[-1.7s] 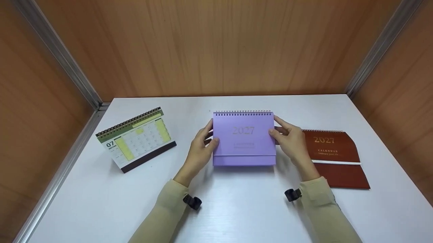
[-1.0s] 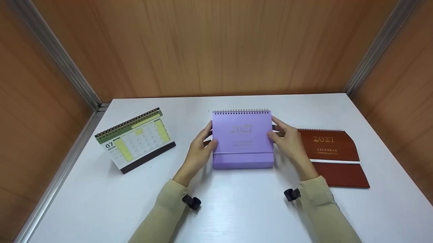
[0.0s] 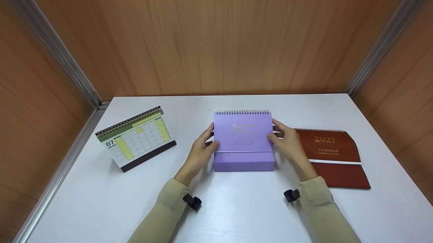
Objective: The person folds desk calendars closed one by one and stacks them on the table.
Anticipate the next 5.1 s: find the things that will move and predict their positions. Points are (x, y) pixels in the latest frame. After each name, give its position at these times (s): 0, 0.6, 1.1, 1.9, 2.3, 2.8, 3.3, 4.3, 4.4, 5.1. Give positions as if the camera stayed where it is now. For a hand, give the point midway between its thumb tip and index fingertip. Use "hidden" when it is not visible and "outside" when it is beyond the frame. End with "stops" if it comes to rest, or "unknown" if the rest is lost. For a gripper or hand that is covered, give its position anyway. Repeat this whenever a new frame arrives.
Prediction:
purple desk calendar: (244, 140) (243, 143) (244, 146) (244, 150) (243, 152) (243, 154) stops
left hand: (212, 132) (213, 134) (213, 136) (213, 139) (212, 140) (213, 141) (213, 143) (212, 137) (212, 136) (220, 130)
right hand: (267, 127) (267, 130) (265, 132) (263, 136) (263, 137) (262, 139) (261, 141) (265, 135) (265, 134) (248, 132)

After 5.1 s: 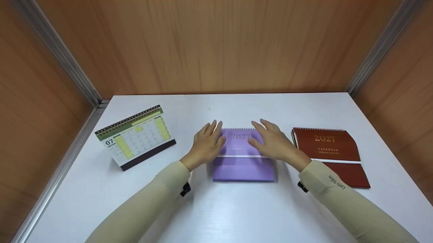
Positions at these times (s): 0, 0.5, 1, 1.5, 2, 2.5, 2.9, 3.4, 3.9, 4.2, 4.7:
left hand: (220, 129) (225, 136) unknown
right hand: (247, 131) (239, 135) (240, 139) unknown

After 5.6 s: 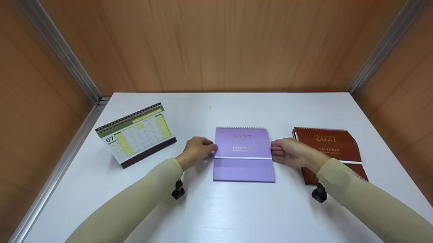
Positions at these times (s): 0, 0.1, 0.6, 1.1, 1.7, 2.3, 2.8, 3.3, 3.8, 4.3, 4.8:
purple desk calendar: (244, 154) (243, 154) (243, 154) (243, 153) (242, 152) (243, 149) (246, 146) (257, 142) (280, 143) (303, 146) (318, 150)
left hand: (212, 146) (212, 147) (212, 149) (212, 149) (211, 148) (212, 145) (215, 143) (225, 139) (247, 140) (269, 143) (284, 147)
right hand: (266, 146) (266, 146) (265, 146) (263, 143) (264, 142) (266, 142) (270, 138) (281, 135) (304, 136) (325, 139) (340, 143)

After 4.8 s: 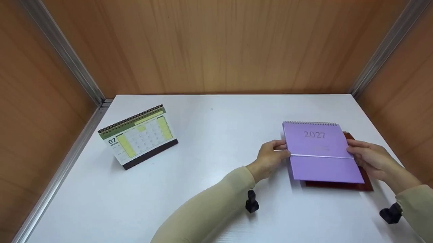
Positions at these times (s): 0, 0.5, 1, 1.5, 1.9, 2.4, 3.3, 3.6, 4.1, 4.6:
purple desk calendar: (319, 152) (332, 154) (335, 155) stops
left hand: (286, 148) (298, 150) (304, 153) (304, 154) (305, 155) (305, 156) (298, 159) (278, 151) (233, 138) (191, 131)
right hand: (342, 145) (354, 148) stops

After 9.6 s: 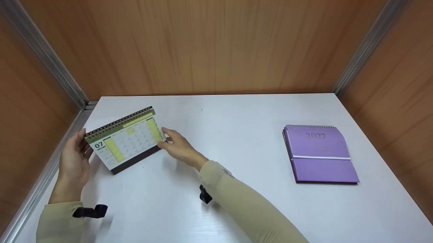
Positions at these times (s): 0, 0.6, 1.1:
left hand: (77, 130) (75, 121) (71, 119)

